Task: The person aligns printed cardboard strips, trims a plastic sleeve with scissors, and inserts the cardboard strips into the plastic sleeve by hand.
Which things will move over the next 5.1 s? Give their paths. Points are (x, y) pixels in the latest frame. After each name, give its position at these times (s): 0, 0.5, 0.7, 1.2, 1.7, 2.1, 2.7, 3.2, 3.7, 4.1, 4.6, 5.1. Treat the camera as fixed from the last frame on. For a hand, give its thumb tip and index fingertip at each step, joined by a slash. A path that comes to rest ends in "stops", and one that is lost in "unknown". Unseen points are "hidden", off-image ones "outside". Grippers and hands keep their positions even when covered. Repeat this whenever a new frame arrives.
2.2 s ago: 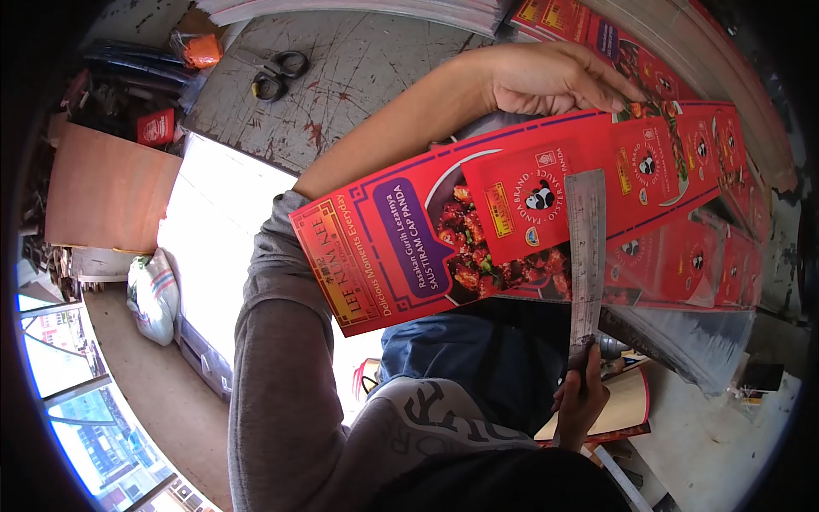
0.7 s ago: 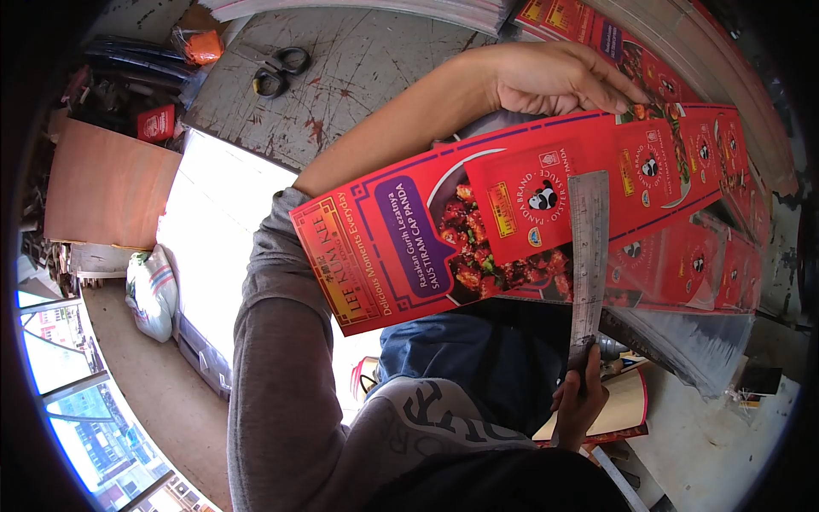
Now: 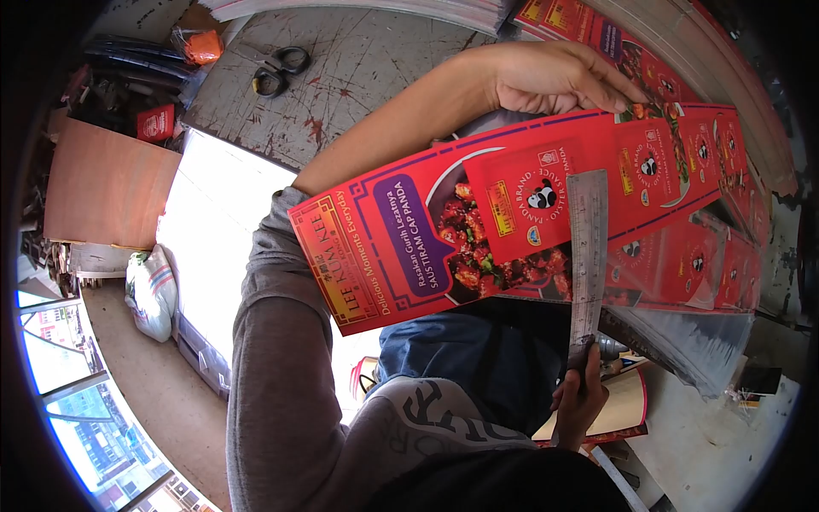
red printed cardboard strip: (546, 195) (546, 194) (547, 194) (531, 197) (534, 198) (540, 194) (497, 137) (499, 137) (500, 140) (497, 139) (499, 139) (507, 146)
metal ruler: (587, 273) (587, 272) (587, 272) (566, 291) (513, 333) (471, 344) (454, 345) (461, 350) (467, 344) (468, 343) (484, 333) (492, 315)
left hand: (620, 110)/(637, 108) (620, 108)/(636, 107) (619, 109)/(636, 108) (625, 119)/(641, 109) (615, 120)/(637, 111) (611, 109)/(634, 101) (568, 62)/(592, 54) (564, 58)/(589, 58) (569, 49)/(587, 61) (574, 51)/(592, 63) (565, 50)/(587, 60) (574, 50)/(588, 58)

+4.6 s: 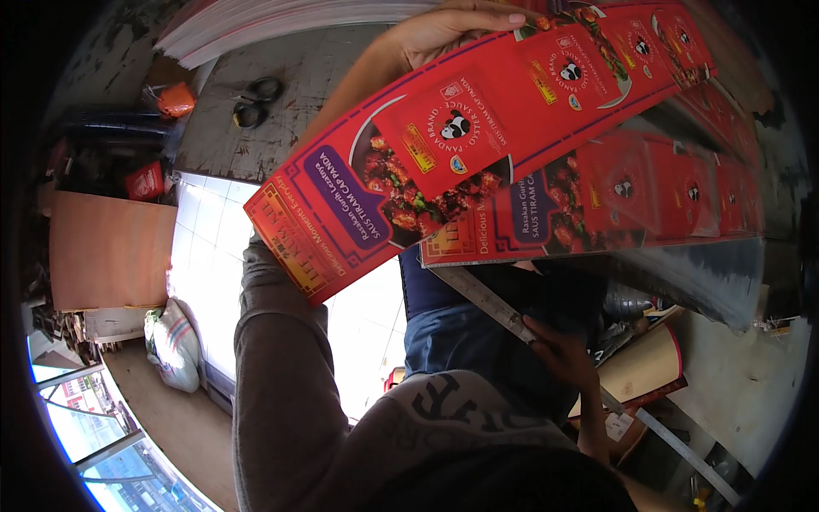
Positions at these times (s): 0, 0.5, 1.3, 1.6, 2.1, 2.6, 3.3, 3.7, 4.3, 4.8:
red printed cardboard strip: (476, 119) (485, 124) (487, 127) (488, 126) (484, 126) (481, 128) (479, 129) (479, 129) (480, 127) (521, 106)
metal ruler: (505, 314) (510, 296) (514, 299) (514, 299) (512, 298) (514, 300) (517, 300) (518, 301) (521, 303) hidden
left hand: (516, 21)/(540, 26) (524, 18)/(540, 24) (524, 23)/(542, 28) (524, 24)/(542, 29) (524, 26)/(542, 30) (523, 27)/(544, 33) (524, 25)/(540, 30) (525, 25)/(544, 29) (523, 26)/(536, 27) (533, 24)/(542, 21)
right hand: (537, 346)/(533, 317) (504, 297)/(487, 287) (505, 293)/(499, 272) (502, 293)/(496, 273) (502, 292)/(496, 274) (502, 290)/(499, 274) (508, 279)/(504, 265) (509, 275)/(511, 258) (516, 275)/(515, 264) (524, 275)/(523, 263)

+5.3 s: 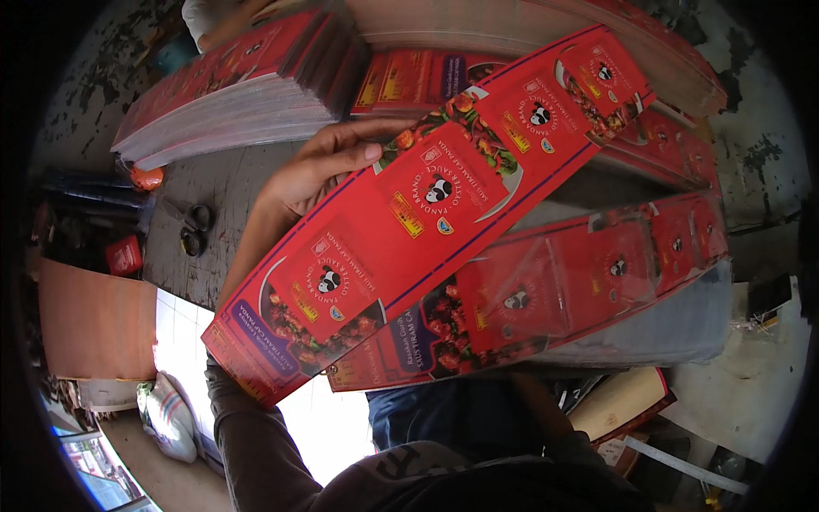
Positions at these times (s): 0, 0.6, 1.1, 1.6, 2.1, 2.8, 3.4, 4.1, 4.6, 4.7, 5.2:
red printed cardboard strip: (416, 215) (422, 209) (426, 200) (430, 195) (436, 191) (440, 186) (442, 183) (442, 185) (440, 191) (441, 202) (578, 237)
metal ruler: hidden (488, 372) (506, 370) (531, 392) (659, 448) (753, 321) (718, 181) hidden hidden hidden hidden
left hand: (380, 152)/(414, 131) (380, 147)/(412, 126) (381, 148)/(409, 127) (379, 142)/(404, 123) (381, 148)/(401, 125) (382, 143)/(405, 125) (381, 141)/(415, 122) (375, 140)/(418, 124) (387, 180)/(412, 123) (390, 185)/(416, 125) (541, 164)/(563, 130)
right hand: (480, 344)/(479, 332) (527, 352)/(529, 339) (578, 367)/(583, 359) (628, 400)/(626, 413) (656, 496)/(649, 502) (754, 343)/(743, 357) (723, 189)/(720, 198) (728, 190)/(717, 198) (724, 182)/(730, 167) (723, 165)/(726, 141) (668, 152)/(692, 132)

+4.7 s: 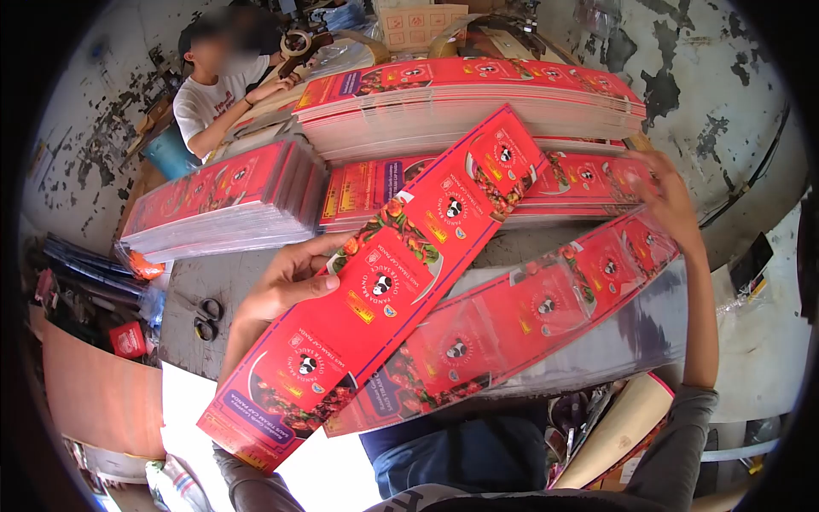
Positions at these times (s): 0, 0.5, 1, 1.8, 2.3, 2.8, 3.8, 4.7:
red printed cardboard strip: (377, 288) (460, 294) (511, 212) (487, 211) (488, 213) (488, 213) (488, 214) (507, 219)
left hand: (340, 282)/(356, 237) (397, 262)/(435, 226) (291, 213)/(371, 228) (336, 283)/(377, 241) stops
right hand: (634, 179)/(635, 154) (537, 206)/(560, 178) (603, 165)/(618, 174) (612, 163)/(619, 169) (612, 164)/(622, 175) stops

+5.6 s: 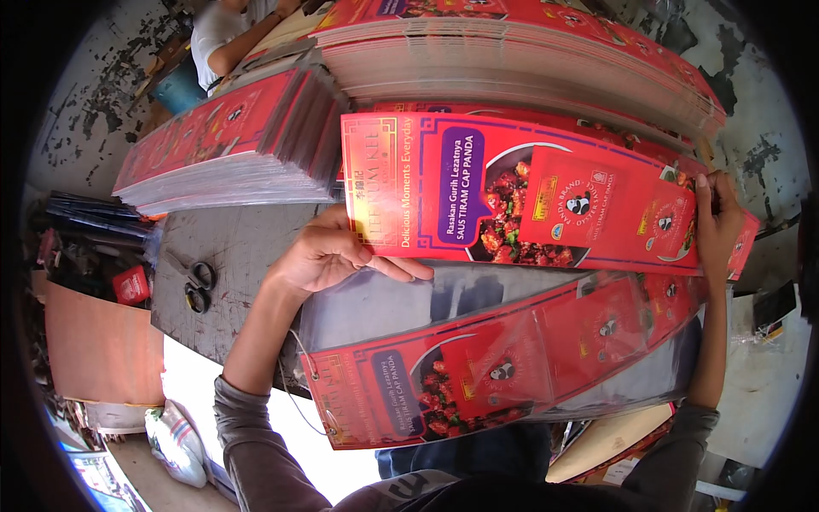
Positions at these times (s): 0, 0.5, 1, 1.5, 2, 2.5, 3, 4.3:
red printed cardboard strip: (569, 202) (590, 217) (573, 209) (582, 192) (586, 214) (561, 258) (571, 275) (544, 310)
red strip in plastic sleeve with string loop: (527, 358) (527, 358) (527, 358) (518, 361) (324, 274) (327, 310) (340, 315) (335, 333)
left hand: (357, 261)/(413, 219) (348, 226)/(403, 219) (331, 440)/(283, 382) (334, 440)/(326, 403) (297, 345)/(288, 283) (300, 389)/(305, 288) (310, 391)/(313, 290) (351, 403)/(297, 307)
right hand: (699, 175)/(703, 186) (663, 176)/(672, 188) (659, 181)/(665, 187) (704, 166)/(705, 171) (702, 169)/(705, 192) (671, 193)/(678, 197) (669, 205)/(680, 215) (690, 213)/(700, 219)

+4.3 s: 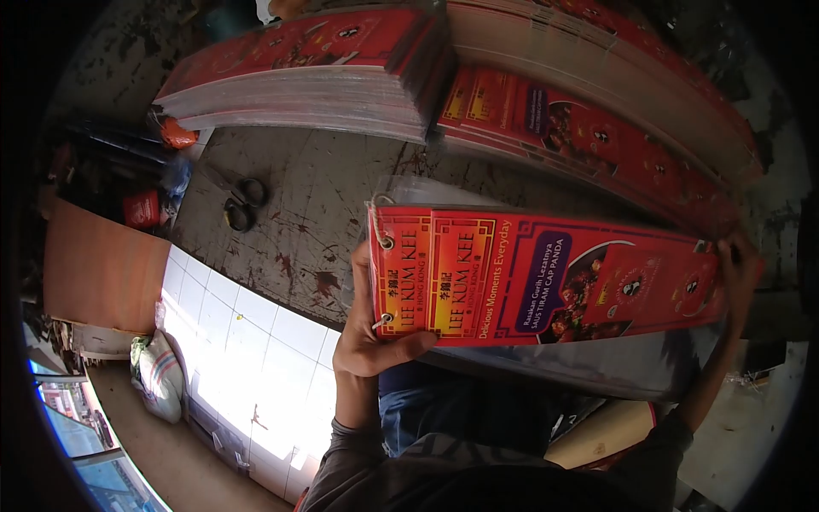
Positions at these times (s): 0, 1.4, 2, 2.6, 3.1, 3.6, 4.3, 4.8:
red printed cardboard strip: (608, 284) (585, 277) hidden hidden hidden (646, 191) (578, 306) (574, 303)
red strip in plastic sleeve with string loop: (403, 273) (416, 240) (564, 200) (580, 186) (599, 173) (590, 276) (421, 250) (417, 255)
left hand: (424, 345)/(391, 233) (425, 300)/(400, 204) (421, 229)/(412, 187) (444, 163)/(448, 128) (468, 127)/(467, 99) (417, 213)/(429, 187) (397, 205)/(437, 207) (420, 234)/(440, 205)
right hand: (720, 240)/(726, 248) (598, 328)/(600, 276) (666, 248)/(666, 225) (665, 215)/(673, 209) (677, 176)/(673, 168) (697, 233)/(694, 220) (590, 354)/(578, 327) (584, 360)/(571, 328)

